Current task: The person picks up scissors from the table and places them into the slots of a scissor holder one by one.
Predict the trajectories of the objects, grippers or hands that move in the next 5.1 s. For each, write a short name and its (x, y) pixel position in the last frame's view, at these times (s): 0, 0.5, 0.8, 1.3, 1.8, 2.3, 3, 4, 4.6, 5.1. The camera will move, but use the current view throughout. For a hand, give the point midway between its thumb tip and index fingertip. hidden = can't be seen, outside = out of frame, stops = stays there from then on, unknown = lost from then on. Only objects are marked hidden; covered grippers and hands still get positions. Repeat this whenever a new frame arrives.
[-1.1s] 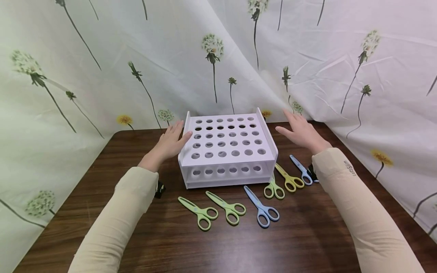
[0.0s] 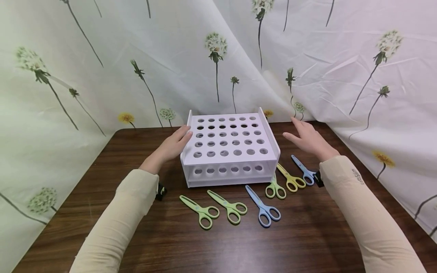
right hand: (279, 125) (282, 128) (285, 130) (287, 133) (291, 137) (293, 143) (298, 150) (301, 161) (303, 168) (304, 176)

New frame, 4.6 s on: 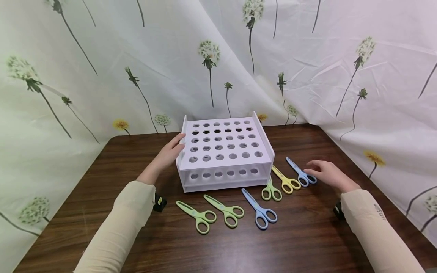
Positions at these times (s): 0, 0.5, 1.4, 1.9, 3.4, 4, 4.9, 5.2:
blue scissors: (299, 172) (299, 172) (300, 172) (300, 172) (301, 167) (303, 157) (302, 149) (303, 146)
right hand: (296, 168) (298, 177) (302, 183) (302, 183) (303, 174) (306, 164) (306, 152) (307, 149)

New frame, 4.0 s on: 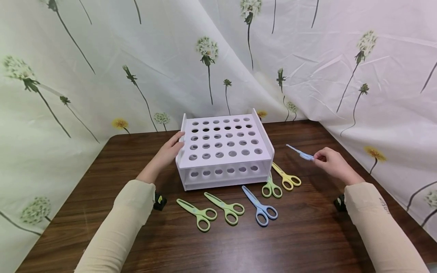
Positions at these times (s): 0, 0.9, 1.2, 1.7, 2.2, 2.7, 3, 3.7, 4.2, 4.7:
blue scissors: (302, 154) (302, 146) (303, 143) (302, 137) (302, 132) (300, 127) (299, 124) (294, 116) (288, 112) (284, 111)
right hand: (306, 161) (306, 149) (307, 145) (307, 138) (307, 131) (305, 126) (306, 122) (302, 113) (296, 108) (292, 105)

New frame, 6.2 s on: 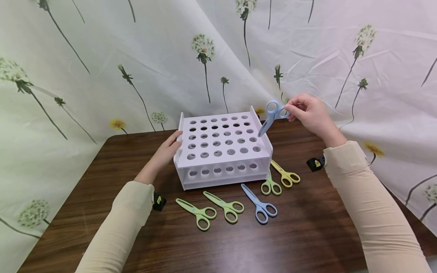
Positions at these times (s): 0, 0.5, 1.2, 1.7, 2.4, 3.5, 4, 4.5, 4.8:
blue scissors: (272, 117) (269, 121) (266, 128) (265, 132) (263, 136) (258, 144) (257, 147) stops
right hand: (278, 108) (275, 112) (270, 118) (268, 122) (265, 127) (257, 135) (255, 138) (255, 140) (254, 141)

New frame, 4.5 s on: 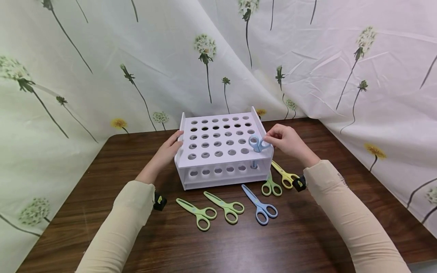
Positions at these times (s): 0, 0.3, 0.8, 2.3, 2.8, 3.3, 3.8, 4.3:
right hand: (256, 140) (256, 141) (255, 142) (259, 137) (264, 136) (268, 136) (271, 140) (275, 144)

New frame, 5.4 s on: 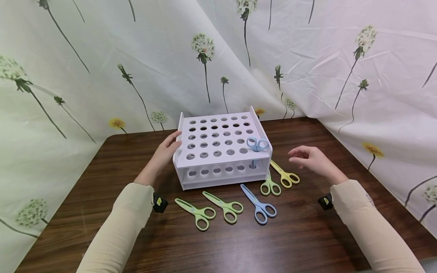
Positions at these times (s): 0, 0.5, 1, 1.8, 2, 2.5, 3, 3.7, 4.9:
yellow scissors: (283, 174) (283, 174) (283, 174) (283, 175) (283, 175) (284, 175) (283, 174) (283, 168) (287, 152)
right hand: (280, 158) (282, 165) (284, 174) (285, 180) (285, 181) (287, 184) (287, 184) (287, 174) (290, 158)

